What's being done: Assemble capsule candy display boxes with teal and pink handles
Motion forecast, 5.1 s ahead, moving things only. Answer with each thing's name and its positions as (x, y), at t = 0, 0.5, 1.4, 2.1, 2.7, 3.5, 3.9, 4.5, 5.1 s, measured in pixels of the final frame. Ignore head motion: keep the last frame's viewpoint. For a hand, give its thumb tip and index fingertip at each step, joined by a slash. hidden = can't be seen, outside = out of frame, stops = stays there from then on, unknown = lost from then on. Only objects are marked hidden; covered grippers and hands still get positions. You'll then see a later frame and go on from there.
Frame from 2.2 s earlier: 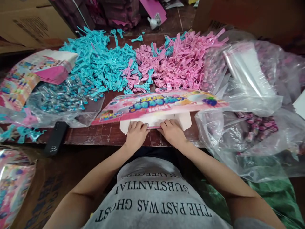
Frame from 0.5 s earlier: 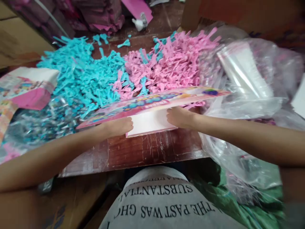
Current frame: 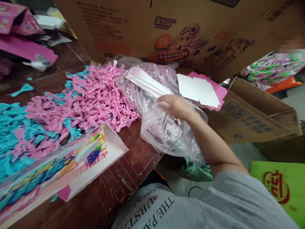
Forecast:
pink and white cardboard insert: (198, 90) (200, 87) (190, 155) outside outside outside outside outside outside
right hand: (159, 109)/(154, 107) (191, 94)/(192, 96) unknown

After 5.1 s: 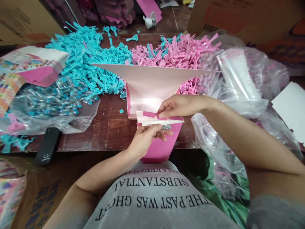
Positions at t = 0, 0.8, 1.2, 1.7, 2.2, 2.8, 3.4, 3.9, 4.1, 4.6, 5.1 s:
pink and white cardboard insert: (161, 140) (160, 126) (145, 128) (150, 130) (153, 133) (154, 134) (153, 137) (158, 140) (159, 142) (159, 143) (157, 144)
left hand: (162, 123)/(163, 129) (142, 129)/(145, 125) (121, 122)/(118, 120) (140, 111)/(141, 106) (143, 112)/(142, 107) (141, 116)/(135, 106) (141, 117)/(138, 115) (153, 116)/(155, 123) (154, 122)/(154, 130) (152, 124)/(152, 131) (148, 124)/(149, 130)
right hand: (157, 118)/(161, 118) (173, 115)/(169, 111) (176, 126)/(176, 119) (158, 109)/(159, 105) (161, 114)/(157, 107) (155, 107)/(159, 109) (155, 110)/(158, 111) (154, 120)/(155, 121) (154, 121)/(156, 123) (154, 122)/(160, 125) (152, 120)/(153, 124)

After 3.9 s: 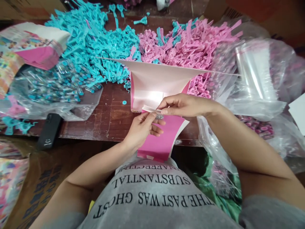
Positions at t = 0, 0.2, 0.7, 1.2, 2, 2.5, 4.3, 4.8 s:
printed cardboard display box: (159, 81) (159, 81) (159, 81) (159, 81) (159, 81) (159, 81) (168, 81) (179, 92)
pink and white cardboard insert: (163, 135) (164, 137) (163, 138) (161, 139) (164, 118) (152, 107) (167, 103) (173, 110)
left hand: (159, 110)/(160, 117) (160, 116)/(159, 124) (158, 118)/(156, 125) (154, 117)/(154, 124) (122, 138)/(127, 142) (118, 122)/(117, 112) unknown
right hand: (161, 113)/(160, 114) (161, 115)/(162, 117) (159, 116)/(165, 120) (157, 114)/(158, 118) (187, 98)/(185, 99) (202, 103)/(192, 95) (186, 109)/(189, 107) (193, 110)/(196, 107)

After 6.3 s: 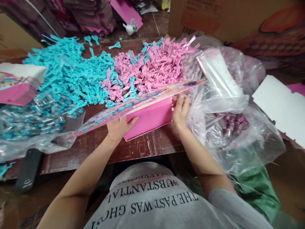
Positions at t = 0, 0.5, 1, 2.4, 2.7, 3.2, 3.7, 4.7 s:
printed cardboard display box: (145, 107) (147, 106) (146, 114) (145, 79) (134, 93) stops
pink and white cardboard insert: (149, 119) (149, 120) (148, 128) (149, 112) stops
teal plastic handle: hidden hidden hidden hidden hidden hidden (48, 139) (80, 143)
left hand: (137, 117)/(125, 114) (135, 116)/(129, 114) (133, 116)/(126, 110) (144, 117)/(141, 107) (42, 115)/(30, 117) (59, 116)/(60, 117) (51, 136)/(59, 142) (77, 140)/(86, 145)
right hand: (183, 97)/(177, 93) (172, 101)/(169, 97) (162, 102)/(161, 99) (146, 105)/(146, 102) (119, 118)/(112, 114) (76, 116)/(72, 115) (66, 122)/(68, 119) (79, 136)/(76, 135)

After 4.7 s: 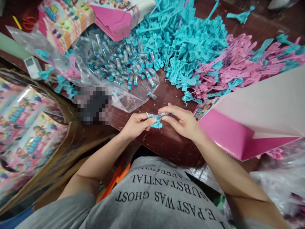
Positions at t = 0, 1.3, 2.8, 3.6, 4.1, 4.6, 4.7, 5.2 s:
printed cardboard display box: (250, 118) (250, 118) (289, 104) (265, 121) stops
pink and white cardboard insert: (227, 134) (227, 134) (231, 135) (236, 135) stops
teal plastic handle: (155, 122) (164, 121) hidden hidden (220, 106) stops
teal plastic handle: (191, 98) (191, 98) (191, 98) (182, 97) (150, 95) (148, 99) (148, 101) (150, 106)
clear capsule with teal cap: (163, 116) (174, 116) hidden hidden (231, 108) stops
clear capsule with teal cap: (152, 95) (176, 127) hidden hidden hidden hidden hidden hidden
clear capsule with teal cap: hidden hidden hidden hidden (151, 77) (158, 97) (158, 97) (154, 105)
left hand: (159, 119)/(155, 126) (171, 128)/(168, 125) (209, 139)/(222, 137) (180, 107)/(183, 104) (148, 100)/(147, 99) (151, 103)/(150, 99) (150, 103)/(149, 104) (147, 109)/(149, 108)
right hand: (163, 117)/(157, 112) (175, 130)/(168, 123) unknown

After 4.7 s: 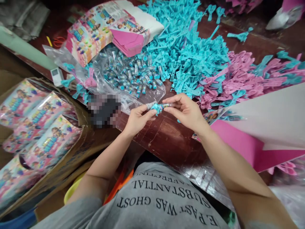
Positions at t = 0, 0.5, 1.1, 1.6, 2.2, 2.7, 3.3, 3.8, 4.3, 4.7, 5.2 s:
printed cardboard display box: (262, 130) (262, 130) (262, 130) (262, 130) (262, 130) (262, 130) outside (285, 134) stops
teal plastic handle: (156, 109) (157, 113) (130, 115) (157, 122) (172, 131) (222, 137) (229, 124) (230, 116) (232, 121) stops
teal plastic handle: hidden hidden hidden hidden hidden hidden hidden hidden (170, 116) (149, 123) (154, 125)
clear capsule with teal cap: (166, 106) (162, 112) (129, 107) (161, 113) (183, 125) (249, 141) (240, 127) hidden hidden hidden hidden
clear capsule with teal cap: hidden hidden hidden (171, 123) (181, 135) hidden hidden hidden hidden hidden hidden
left hand: (158, 111)/(157, 111) (155, 116)/(157, 114) (135, 118)/(131, 118) (163, 127)/(160, 126) (178, 136)/(175, 133) (204, 149)/(200, 120) (203, 141)/(202, 121) (202, 107)/(200, 96) (167, 123)/(167, 120) (146, 126)/(145, 129) (150, 122)/(149, 126)
right hand: (164, 109)/(165, 103) (160, 108)/(165, 118) (139, 96)/(133, 95) (169, 126)/(170, 118) (186, 134)/(185, 135) (228, 143)/(223, 135) (236, 127)/(235, 126) (234, 120)/(231, 123) (183, 108)/(179, 102) (143, 86)/(140, 82) (155, 105)/(151, 101)

